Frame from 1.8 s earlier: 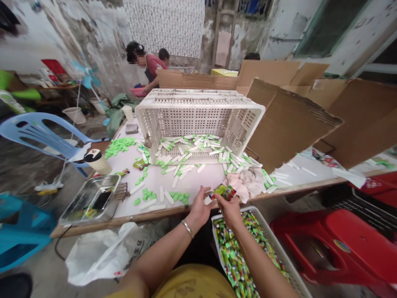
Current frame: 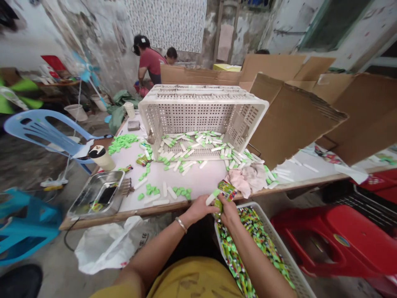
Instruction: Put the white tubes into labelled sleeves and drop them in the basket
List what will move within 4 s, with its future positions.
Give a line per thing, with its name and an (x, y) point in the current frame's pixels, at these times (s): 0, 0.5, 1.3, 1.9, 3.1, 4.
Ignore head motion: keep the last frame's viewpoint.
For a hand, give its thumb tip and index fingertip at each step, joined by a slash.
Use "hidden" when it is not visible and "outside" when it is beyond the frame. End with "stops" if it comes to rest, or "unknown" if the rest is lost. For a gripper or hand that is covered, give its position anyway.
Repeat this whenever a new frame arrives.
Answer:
bunch of green printed sleeves: (227, 195) (228, 195) (227, 197) (229, 202) (232, 205) (228, 204)
white tube with green cap: (212, 197) (213, 197) (207, 191) (203, 189) (215, 199) (219, 202)
left hand: (218, 209)/(215, 205) (219, 204)/(216, 204) (217, 196)/(211, 201) (206, 190)/(207, 195) (215, 198)/(219, 195) (217, 198)/(219, 199)
right hand: (217, 192)/(218, 194) (218, 195)/(218, 194) (215, 200)/(219, 200) (221, 201)/(220, 200) (224, 209)/(221, 205) (219, 207)/(216, 202)

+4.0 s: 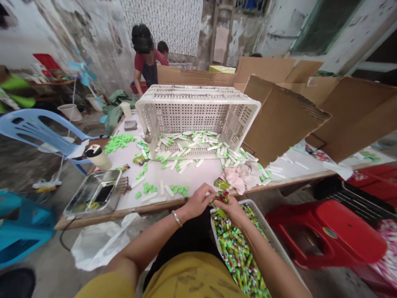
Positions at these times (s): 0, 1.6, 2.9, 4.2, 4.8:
bunch of green printed sleeves: (223, 199) hidden (229, 192) (227, 193) (241, 201)
white tube with green cap: hidden (185, 163) (204, 191) (215, 192) (232, 202)
left hand: (213, 194)/(215, 195) (186, 167)/(187, 165) (209, 185)/(207, 181) (215, 187)/(215, 189) (231, 202)/(232, 199)

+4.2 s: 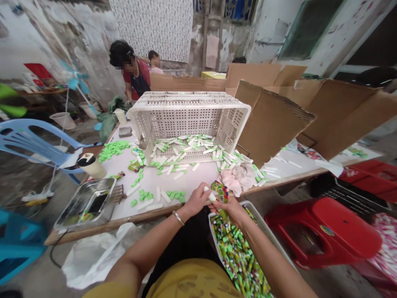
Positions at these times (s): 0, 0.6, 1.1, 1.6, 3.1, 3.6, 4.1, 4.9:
bunch of green printed sleeves: (222, 196) (237, 204) (245, 214) (209, 190) (227, 202) (225, 197) (236, 200) hidden
white tube with green cap: (211, 196) (228, 205) hidden hidden hidden hidden hidden hidden
white tube with green cap: hidden hidden (176, 171) (196, 179) (211, 194) (214, 199) (228, 205) hidden
left hand: (210, 191)/(211, 193) (227, 205)/(228, 202) (179, 177)/(179, 176) (195, 184)/(199, 180) (207, 185)/(208, 188) (212, 190)/(213, 194) (225, 200)/(226, 201) (160, 176)/(157, 174)
right hand: (213, 202)/(213, 202) (228, 211)/(226, 213) (239, 209)/(237, 209) (202, 192)/(204, 192) (217, 205)/(217, 200) (216, 205)/(214, 203) (226, 209)/(224, 207) unknown

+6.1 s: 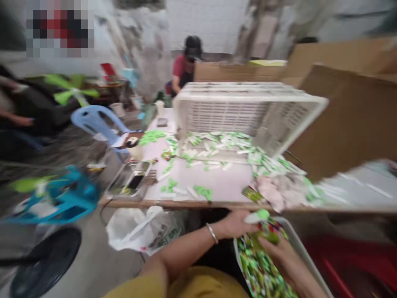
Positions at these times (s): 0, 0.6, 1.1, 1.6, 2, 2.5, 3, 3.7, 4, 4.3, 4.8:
bunch of green printed sleeves: (268, 233) (269, 226) (271, 228) (285, 231) (281, 227) (280, 227) (277, 228) (287, 235) (287, 230) (299, 254) (265, 204)
white tube with green cap: (257, 217) (248, 206) (252, 206) (257, 205) (255, 211) (255, 217) (259, 227) (275, 233) (273, 229) hidden hidden
left hand: (260, 230)/(263, 225) (255, 217)/(250, 214) unknown
right hand: (255, 233)/(248, 226) (258, 227)/(256, 220) (260, 230)/(260, 225) (270, 229)/(270, 232) (266, 227)/(267, 224) (267, 236)/(264, 233) (262, 236)/(263, 234) (271, 243)/(270, 248) (268, 238)/(263, 236) (288, 245)/(287, 249) (256, 201)/(252, 199)

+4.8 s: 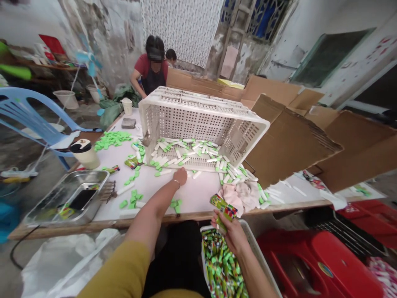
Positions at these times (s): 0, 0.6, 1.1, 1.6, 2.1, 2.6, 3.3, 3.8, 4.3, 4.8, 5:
bunch of green printed sleeves: (227, 215) (221, 213) (224, 223) (240, 228) (254, 243) (254, 241) (250, 233) (261, 251) (247, 239) (234, 228) (237, 229)
white tube with green cap: hidden (183, 180) (205, 220) (214, 226) (228, 213) (236, 226) (233, 229) (250, 255) hidden hidden hidden
white tube with green cap: hidden (180, 177) (201, 219) (209, 223) (219, 215) (221, 215) (226, 224) (241, 246) (221, 225) (215, 218) (217, 218)
left hand: (185, 176)/(185, 174) (185, 184)/(184, 182) (217, 221)/(213, 217) (226, 223)/(221, 225) (234, 212)/(230, 206) (236, 218)/(235, 211) (240, 230)/(239, 225) (253, 251)/(255, 245) (232, 228)/(232, 226) (226, 223)/(220, 226) (229, 223)/(222, 226)
right hand: (220, 213)/(217, 211) (211, 215)/(212, 212) (215, 229)/(214, 219) (228, 228)/(228, 228) (242, 239)/(239, 239) (241, 241)/(240, 242) (239, 241)/(234, 233) (248, 257)/(244, 251) unknown

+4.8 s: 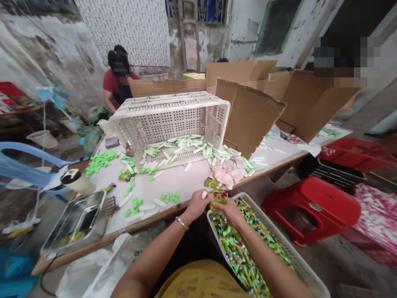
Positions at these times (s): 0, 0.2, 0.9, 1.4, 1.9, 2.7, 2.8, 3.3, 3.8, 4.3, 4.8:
bunch of green printed sleeves: (219, 197) (222, 196) (232, 202) (228, 200) (223, 195) (254, 220) (261, 214) (230, 174) (227, 176) stops
white tube with green cap: (204, 195) (205, 195) (207, 186) (211, 192) (215, 198) hidden hidden hidden hidden hidden hidden
heap of white tubes with green caps: (175, 151) (175, 151) (175, 151) (175, 151) (175, 151) (175, 151) (175, 151) (173, 149) (179, 149) (183, 151) (186, 155)
left hand: (213, 196)/(209, 200) (215, 195)/(211, 200) (210, 178)/(210, 180) (212, 182)/(211, 182) (216, 194)/(216, 195) (209, 194)/(208, 198) (179, 172)/(180, 173) (168, 165)/(168, 162) (166, 147)/(161, 147) (185, 137)/(183, 137) (197, 149)/(195, 147)
right hand: (212, 202)/(212, 198) (214, 200)/(213, 195) (222, 205)/(222, 205) (217, 208)/(217, 205) (216, 206)/(216, 206) (247, 219)/(249, 223) (253, 213)/(253, 221) (225, 172)/(228, 172) (223, 174)/(226, 173) stops

